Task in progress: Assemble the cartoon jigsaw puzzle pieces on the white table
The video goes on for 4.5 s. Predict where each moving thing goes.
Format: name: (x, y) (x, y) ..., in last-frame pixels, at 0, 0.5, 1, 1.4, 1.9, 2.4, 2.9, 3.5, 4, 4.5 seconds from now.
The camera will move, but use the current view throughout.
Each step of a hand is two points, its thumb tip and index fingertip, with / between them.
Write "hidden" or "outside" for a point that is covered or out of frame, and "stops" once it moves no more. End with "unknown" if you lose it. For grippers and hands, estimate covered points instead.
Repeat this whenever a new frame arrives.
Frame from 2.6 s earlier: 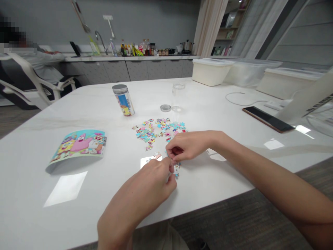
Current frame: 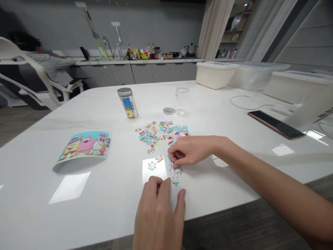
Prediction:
curled cartoon picture sheet: (85, 147) (85, 147) (85, 147) (85, 147) (85, 147) (85, 147) (85, 147) (84, 160) (80, 170) (78, 170)
blue and white puzzle piece: (176, 183) (177, 180) (176, 178) (177, 188) (177, 191) (165, 165) (166, 163) (167, 159) stops
left hand: (176, 189)/(174, 185) (175, 182)/(177, 186) (173, 181)/(179, 188) (171, 195)/(177, 198) (168, 192)/(174, 194) (168, 170)/(164, 170) (164, 173)/(160, 168) (117, 182)/(117, 167) (116, 198)/(121, 178) (118, 194)/(115, 174)
right hand: (175, 169)/(179, 166) (175, 169)/(180, 166) (175, 167)/(180, 165) (175, 168)/(180, 166) (176, 165)/(179, 166) (165, 170)/(177, 173) (163, 165)/(178, 170) (164, 162)/(179, 166) (163, 166)/(183, 168) (165, 166)/(181, 171)

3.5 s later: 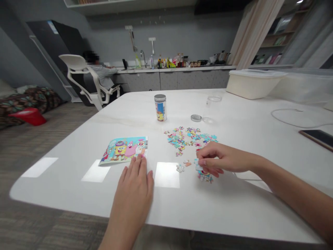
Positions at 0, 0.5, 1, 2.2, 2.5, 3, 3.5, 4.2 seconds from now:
curled cartoon picture sheet: (125, 150) (123, 157) (123, 157) (127, 155) (127, 155) (126, 159) (131, 157) (135, 154)
blue and white puzzle piece: (198, 163) (195, 165) (195, 164) (202, 182) (200, 180) stops
left hand: (149, 175)/(148, 161) (148, 188)/(151, 172) (150, 185)/(148, 167) (199, 198)/(206, 200) (191, 190)/(198, 194) (155, 190)/(156, 180) (156, 195)/(158, 182) (170, 203)/(176, 191)
right hand: (196, 165)/(211, 174) (195, 170)/(213, 177) (195, 170)/(211, 179) (204, 185)/(210, 196) (203, 183)/(207, 195) stops

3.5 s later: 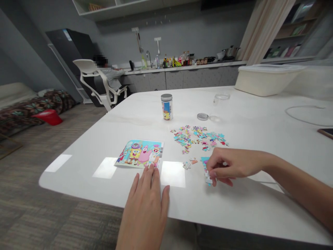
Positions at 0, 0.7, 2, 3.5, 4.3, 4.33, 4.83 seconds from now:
blue and white puzzle piece: (208, 174) (207, 175) (209, 159) stops
left hand: (164, 189)/(166, 178) (178, 196)/(184, 186) (209, 191)/(221, 190) (217, 194)/(224, 191) (215, 195)/(221, 190) stops
right hand: (210, 179)/(215, 190) (210, 180)/(216, 191) (211, 162)/(220, 165) (211, 168)/(220, 167) stops

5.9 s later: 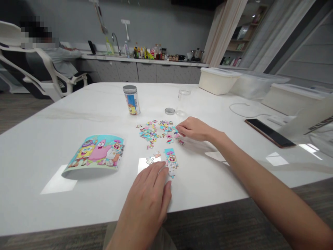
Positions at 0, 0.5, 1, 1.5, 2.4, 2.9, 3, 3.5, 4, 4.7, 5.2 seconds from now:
red and pink puzzle piece: (181, 142) (181, 142) (181, 142) (182, 142) (183, 143) (182, 141) (182, 141) (190, 135) stops
right hand: (177, 129)/(186, 136) (184, 125)/(191, 132) (187, 126)/(194, 131) (183, 148)/(180, 143) (188, 146)/(190, 142) (184, 142)/(188, 142) (183, 142)/(187, 142) (191, 136)/(194, 137) (175, 129)/(169, 125) (183, 123)/(181, 124) (183, 121)/(182, 123)

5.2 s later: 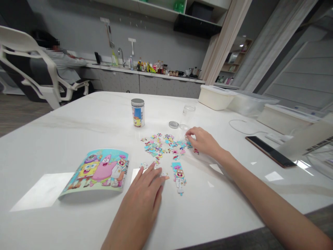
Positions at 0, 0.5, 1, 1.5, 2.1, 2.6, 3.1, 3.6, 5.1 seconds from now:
orange and white puzzle piece: (166, 177) (168, 185) (177, 204) (184, 206) (182, 204) (183, 203) (182, 201) (184, 200) (177, 210)
left hand: (159, 185)/(168, 180) (164, 183)/(167, 188) (171, 201)/(174, 207) (180, 205)/(182, 213) (172, 199)/(182, 207) (177, 203)/(181, 208) (178, 201)/(183, 206) (179, 200)/(183, 205) (173, 209)/(177, 218)
right hand: (189, 136)/(187, 137) (192, 134)/(190, 136) (192, 135)/(190, 137) (191, 135)/(190, 137) (191, 136)/(190, 138) (180, 172)/(177, 171) (182, 185)/(180, 181) (183, 185)/(179, 180) (180, 178)/(181, 175)

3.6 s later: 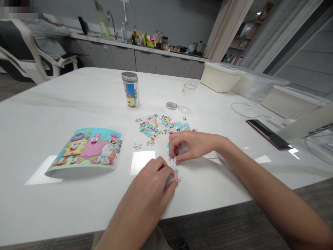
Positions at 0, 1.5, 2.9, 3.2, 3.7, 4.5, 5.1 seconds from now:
orange and white puzzle piece: (176, 178) (169, 186) (171, 179) (172, 180) (174, 180) (176, 159) (181, 167)
left hand: (172, 177)/(176, 182) (165, 185)/(169, 193) (167, 179)/(173, 180) (169, 180)/(172, 178) (170, 177)/(170, 177) (167, 173)/(171, 174) (170, 177)/(176, 179)
right hand: (176, 164)/(174, 160) (174, 158)/(175, 155) (174, 151)/(175, 152) (174, 151)/(175, 152) (175, 151)/(175, 152) (178, 161)/(176, 161) (182, 166)/(180, 168)

